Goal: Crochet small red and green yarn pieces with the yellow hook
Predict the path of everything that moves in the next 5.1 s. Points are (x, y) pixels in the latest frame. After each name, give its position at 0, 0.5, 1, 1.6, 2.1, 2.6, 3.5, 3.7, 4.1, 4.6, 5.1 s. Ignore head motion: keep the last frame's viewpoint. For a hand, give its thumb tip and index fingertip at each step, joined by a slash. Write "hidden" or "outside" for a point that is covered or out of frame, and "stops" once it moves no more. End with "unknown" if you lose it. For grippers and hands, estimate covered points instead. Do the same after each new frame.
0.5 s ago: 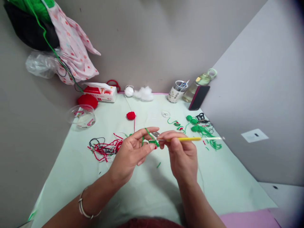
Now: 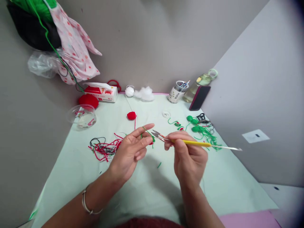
yellow crochet hook: (194, 143) (170, 165) (179, 156) (200, 142) (190, 144) (197, 145) (185, 164) (179, 158) (184, 157) (182, 142) (182, 139)
small red and green crochet piece: (152, 141) (152, 143) (155, 147) (150, 145) (162, 151) (153, 143) (150, 136) (153, 138) (157, 140) (159, 143) (160, 147)
left hand: (159, 139)/(155, 126) (160, 142)/(157, 125) (161, 141)/(159, 129) (158, 139)/(159, 129) (167, 150)/(166, 134) (157, 135)/(155, 125) (153, 134)/(147, 121) (154, 136)/(149, 124) (155, 135)/(151, 126) (158, 141)/(155, 129) (165, 151)/(161, 128)
right hand: (169, 140)/(162, 139) (164, 143)/(157, 140) (159, 143)/(153, 139) (176, 139)/(169, 139) (172, 137)/(165, 136) (180, 140)/(172, 142) (165, 148)/(159, 144) (161, 145)/(156, 141) (163, 144)/(161, 141) (171, 140)/(166, 141) (171, 140)/(165, 144)

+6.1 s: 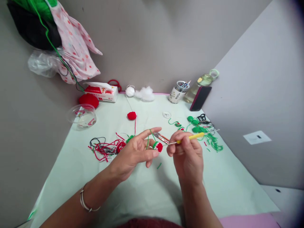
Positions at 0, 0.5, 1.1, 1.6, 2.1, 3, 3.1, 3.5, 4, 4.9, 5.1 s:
yellow crochet hook: (192, 137) (190, 144) (191, 147) (144, 136) (120, 130) (164, 156) (168, 155) (174, 143) (173, 145) (173, 147) (171, 146)
small red and green crochet piece: (158, 147) (160, 145) (159, 145) (132, 132) (117, 124) (146, 142) (148, 142) (159, 145) (158, 142) (158, 150) (157, 150)
orange thread snips: (161, 137) (161, 137) (161, 137) (161, 137) (160, 134) (160, 143) (160, 145) (160, 151) (160, 151) hidden hidden
left hand: (163, 152)/(162, 129) (166, 145)/(162, 143) (167, 147)/(160, 146) (139, 126)/(134, 128) (121, 119)/(117, 119) (153, 132)/(146, 135) (155, 134)/(149, 137) (161, 140)/(157, 137) (152, 134)/(144, 134) (162, 148)/(157, 147) (162, 146)/(155, 147)
right hand: (184, 134)/(175, 141) (175, 141)/(169, 142) (172, 140)/(166, 139) (161, 138)/(160, 131) (162, 135)/(158, 134) (150, 151)/(147, 134) (154, 148)/(149, 137) (168, 139)/(162, 136) (157, 144)/(161, 142) (158, 148)/(163, 148) (157, 149)/(162, 147)

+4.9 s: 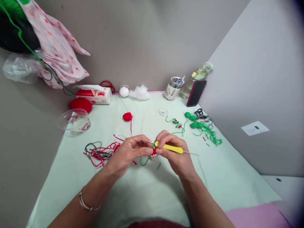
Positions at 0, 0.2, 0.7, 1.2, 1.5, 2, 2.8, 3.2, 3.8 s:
small red and green crochet piece: (153, 152) (152, 152) (151, 151) (154, 152) (154, 151) (155, 150) (159, 150) (157, 151) (160, 159)
left hand: (158, 150)/(153, 148) (157, 148)/(151, 149) (155, 147)/(152, 145) (156, 150)/(153, 148) (152, 148)/(150, 148) (152, 146)/(151, 141) (156, 145)/(152, 138) (155, 145)/(148, 141) (146, 137)/(141, 137)
right hand: (154, 150)/(159, 149) (153, 151)/(158, 149) (153, 150)/(158, 148) (154, 149)/(158, 147) (155, 148)/(159, 148) (157, 146)/(161, 147) (161, 145)/(164, 147) (159, 148)/(163, 148) (162, 156)/(165, 155)

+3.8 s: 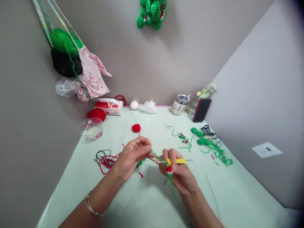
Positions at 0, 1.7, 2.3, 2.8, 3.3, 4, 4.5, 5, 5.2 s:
yellow crochet hook: (176, 161) (177, 161) (169, 160) (173, 156) (175, 159) (174, 158) (174, 159) (178, 155) (175, 157)
small red and green crochet piece: (169, 170) (173, 171) (169, 167) (160, 158) (163, 157) (161, 156) (160, 155) (164, 155) (161, 155)
left hand: (158, 147)/(152, 147) (114, 126)/(115, 125) unknown
right hand: (171, 166)/(173, 166) (171, 167)/(175, 167) (165, 162)/(172, 162) (164, 154)/(166, 154) (161, 159)/(163, 154) (160, 156)/(159, 154) (160, 155)/(159, 154) (163, 154)/(163, 156) (161, 155)/(162, 155)

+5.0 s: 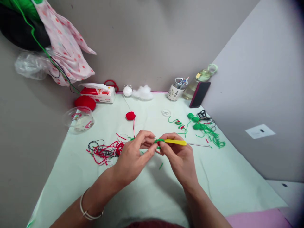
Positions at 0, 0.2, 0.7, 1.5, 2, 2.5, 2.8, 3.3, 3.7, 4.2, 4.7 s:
yellow crochet hook: (174, 142) (171, 144) (175, 145) (176, 152) (184, 154) (180, 156) (176, 154) (179, 169) (172, 173) (178, 179) (176, 177)
small red and green crochet piece: (159, 142) (156, 143) (158, 144) (158, 146) (165, 151) (160, 150) (160, 147) (154, 142) (151, 141) (151, 137) (150, 137)
left hand: (155, 145)/(155, 140) (151, 144)/(155, 142) (156, 146)/(157, 142) (161, 146)/(152, 142) (133, 117)/(142, 139) (158, 145)/(162, 144) (162, 147)/(163, 135) (160, 143)/(157, 127) (154, 142)/(152, 126) (148, 140)/(150, 126) (148, 140)/(150, 127)
right hand: (158, 142)/(158, 143) (156, 143)/(157, 142) (158, 144)/(158, 144) (159, 146)/(163, 148) (164, 150)/(169, 151) (163, 149)/(165, 153) (162, 148)/(160, 144) (161, 155)/(155, 147) (161, 162)/(153, 153) (164, 167)/(154, 156) (161, 164)/(156, 150)

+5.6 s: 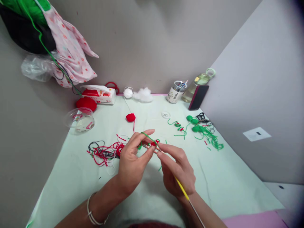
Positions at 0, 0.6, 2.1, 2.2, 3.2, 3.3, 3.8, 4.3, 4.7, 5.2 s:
yellow crochet hook: (179, 182) (185, 178) (188, 175) (190, 169) (190, 153) (189, 151) (190, 152) (188, 147) (185, 143) (193, 152)
left hand: (154, 145)/(154, 132) (150, 143)/(156, 133) (162, 150)/(163, 133) (158, 146)/(157, 129) (155, 144)/(157, 130) (154, 145)/(157, 131) (157, 144)/(157, 131) (155, 147)/(160, 133) (158, 149)/(161, 135) (160, 146)/(160, 132)
right hand: (163, 159)/(156, 153) (166, 158)/(157, 154) (166, 157)/(159, 154) (166, 154)/(160, 150) (172, 148)/(165, 145) (172, 146)/(166, 144) (173, 147)/(167, 145) (173, 144)/(167, 145) (174, 142)/(169, 145) (176, 147)/(171, 147)

